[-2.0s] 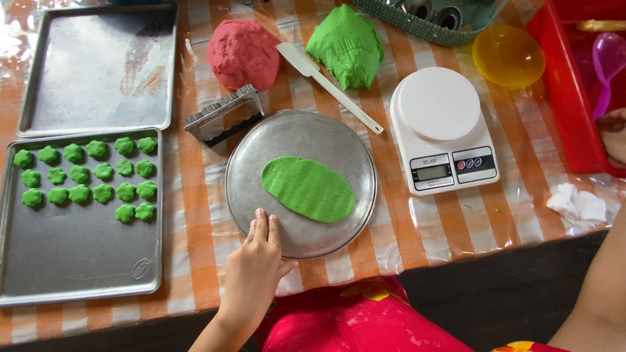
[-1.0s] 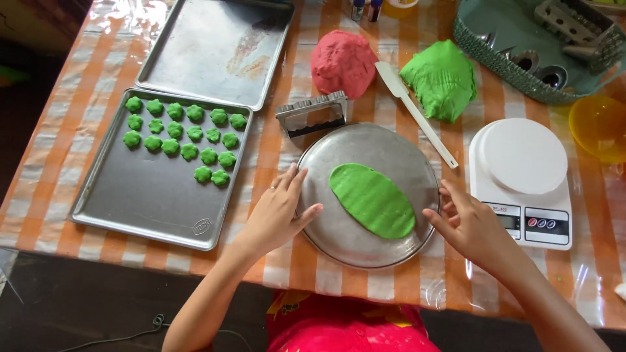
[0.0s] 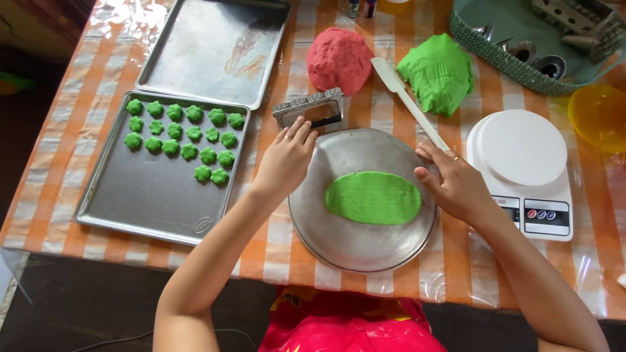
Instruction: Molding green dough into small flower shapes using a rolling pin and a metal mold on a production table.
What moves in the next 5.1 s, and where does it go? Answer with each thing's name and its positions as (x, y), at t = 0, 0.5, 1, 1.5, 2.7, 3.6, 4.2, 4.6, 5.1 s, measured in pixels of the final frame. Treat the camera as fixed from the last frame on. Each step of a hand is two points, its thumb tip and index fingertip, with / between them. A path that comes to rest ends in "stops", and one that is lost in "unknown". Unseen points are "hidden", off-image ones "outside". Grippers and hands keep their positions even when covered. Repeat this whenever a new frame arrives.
metal mold with black handle: (310, 111) (361, 109) (385, 187) (380, 191) (378, 192) (377, 193) (378, 194) (382, 194) (377, 193)
left hand: (308, 153)/(316, 135) (343, 131)/(362, 114) (371, 192)/(394, 173) (356, 194)/(366, 183) (355, 194)/(361, 185) (356, 194)/(360, 185) (361, 195)/(359, 182) (365, 193)/(361, 190) (345, 193)/(343, 193)
right hand: (415, 171)/(418, 148) (423, 176)/(440, 147) (419, 191)/(424, 180) (413, 196)/(421, 184) (413, 198)/(415, 190) (412, 200)/(413, 192) (415, 201)/(417, 187) (425, 211)/(415, 197) (424, 209)/(412, 198)

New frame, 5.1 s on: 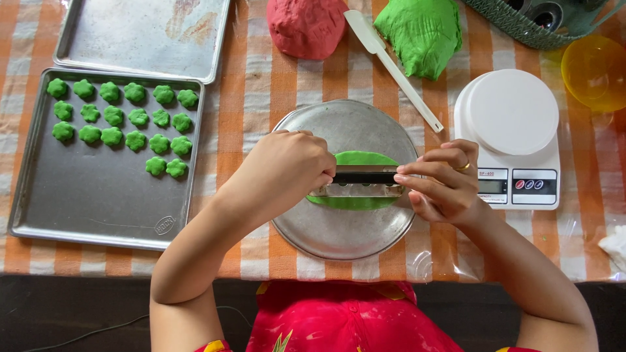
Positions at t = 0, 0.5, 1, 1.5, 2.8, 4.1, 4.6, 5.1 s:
metal mold with black handle: (359, 181) (359, 181) (360, 180) (359, 180) (352, 183) (359, 192) stops
left hand: (322, 182)/(320, 182) (323, 181)/(317, 180) (323, 177)/(316, 178) (320, 176)/(316, 176) (321, 175)/(316, 175) (398, 141)/(372, 111) (399, 141)/(370, 122) (401, 148)/(372, 132)
right hand: (411, 193)/(397, 181) (410, 188)/(397, 180) (407, 187)/(394, 179) (405, 184)/(394, 179) (343, 140)/(364, 159) (354, 141)/(371, 160) stops

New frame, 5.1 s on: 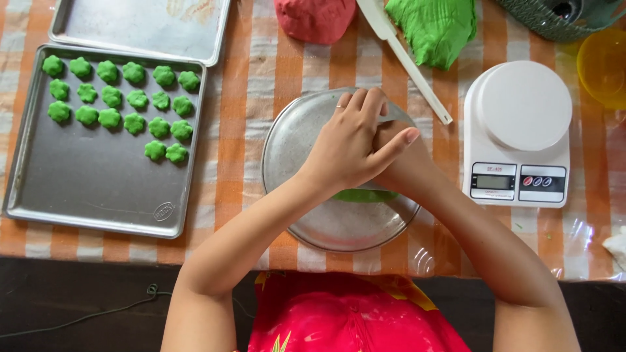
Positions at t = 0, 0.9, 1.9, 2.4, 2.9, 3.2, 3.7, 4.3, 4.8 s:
metal mold with black handle: (368, 186) (365, 184) (365, 182) (346, 173) (346, 173) (327, 174) stops
rolled piece of green dough: (364, 196) (364, 196) (364, 196) (364, 196) (364, 196) (364, 196) (364, 196) (349, 193) (351, 193)
left hand: (414, 138)/(382, 120) (414, 135)/(381, 122) (414, 135)/(377, 117) (182, 32)/(241, 13) outside (2, 44)/outside (287, 154)/(288, 134) (306, 176)/(309, 157) (311, 178)/(314, 155)
right hand: (360, 132)/(377, 153) (359, 131)/(378, 152) (353, 125)/(373, 147) (380, 91)/(395, 123) (325, 116)/(338, 128) (318, 129)/(334, 145) (313, 132)/(330, 145) stops

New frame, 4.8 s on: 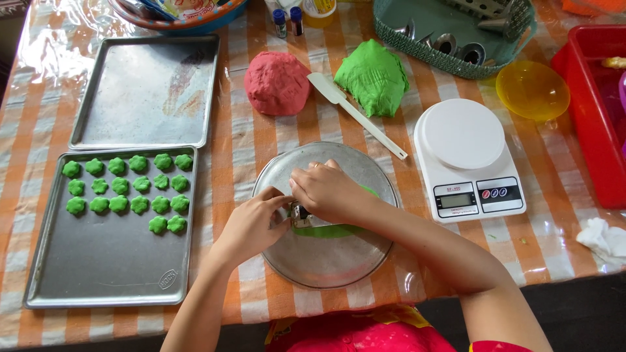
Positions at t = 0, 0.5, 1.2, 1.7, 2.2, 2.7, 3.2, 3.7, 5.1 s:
metal mold with black handle: (308, 217) (307, 217) (310, 223) (309, 223) (309, 220) (343, 212) (365, 215) (364, 215) (361, 217)
rolled piece of green dough: (327, 231) (325, 230) (328, 236) (322, 236) (339, 234) (334, 236) (358, 229) stops
left hand: (293, 224)/(294, 204) (288, 222)/(288, 210) (292, 233)/(287, 226) (297, 254)/(290, 244) (311, 245)/(314, 245) (310, 239)/(322, 216) (379, 188)/(392, 169) (372, 187)/(379, 177) (374, 188)/(376, 177)
right hand: (291, 184)/(301, 194) (291, 184)/(303, 195) (295, 187)/(307, 197) (295, 184)/(310, 196) (291, 187)/(302, 193) (336, 266)/(343, 266) (330, 251)/(310, 251) (340, 251)/(301, 248) (361, 253)/(359, 238)

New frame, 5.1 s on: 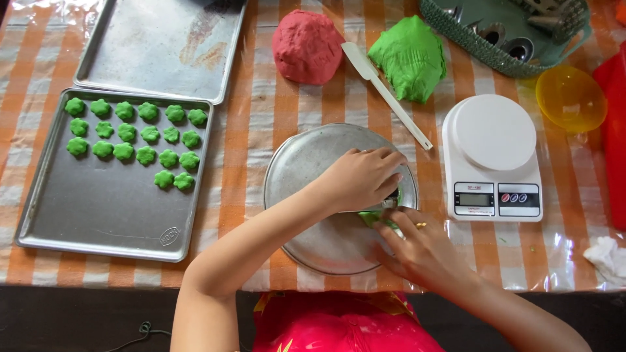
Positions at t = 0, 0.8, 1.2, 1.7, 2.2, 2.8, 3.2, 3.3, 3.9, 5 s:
metal mold with black handle: (379, 203) (383, 205) (383, 205) (385, 208) (315, 190) (317, 192) (320, 192) (320, 192) (321, 190) (316, 190)
rolled piece of green dough: (375, 217) (387, 218) (440, 200) (412, 147) (367, 130) (294, 146) (222, 125) (199, 119) (305, 57) (541, 95)
left hand: (400, 175)/(402, 164) (398, 178)/(396, 169) (400, 177)/(396, 171) (398, 180)/(388, 180) (396, 182)/(388, 186) (400, 179)/(397, 182) (395, 173)/(398, 168) (393, 171)/(399, 164) (391, 180)/(385, 200) (405, 194)/(390, 187)
right hand: (375, 239)/(376, 224) (386, 236)/(394, 228) (452, 208)/(456, 183) (402, 188)/(398, 161) (370, 145)/(361, 140) (275, 132)/(265, 128) (211, 119)/(198, 114) (199, 118)/(185, 113) (300, 50)/(282, 37) (551, 94)/(585, 55)

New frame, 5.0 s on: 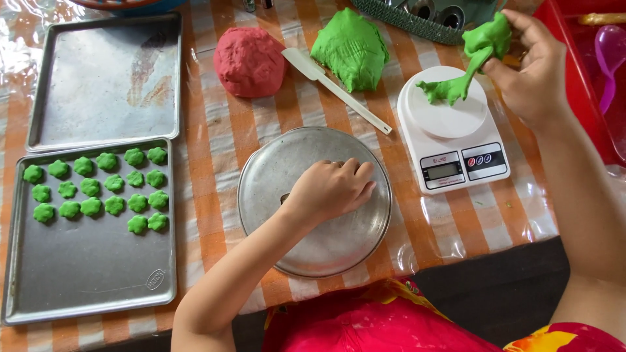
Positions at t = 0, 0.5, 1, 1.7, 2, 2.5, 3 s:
rolled piece of green dough: (474, 59) (450, 82) (445, 98) stops
right hand: (481, 56)/(500, 13) (456, 95)/(460, 58) (463, 132)/(461, 96) (470, 166)/(495, 115) (467, 165)/(486, 117) (478, 154)/(501, 114) (517, 133)/(524, 111)

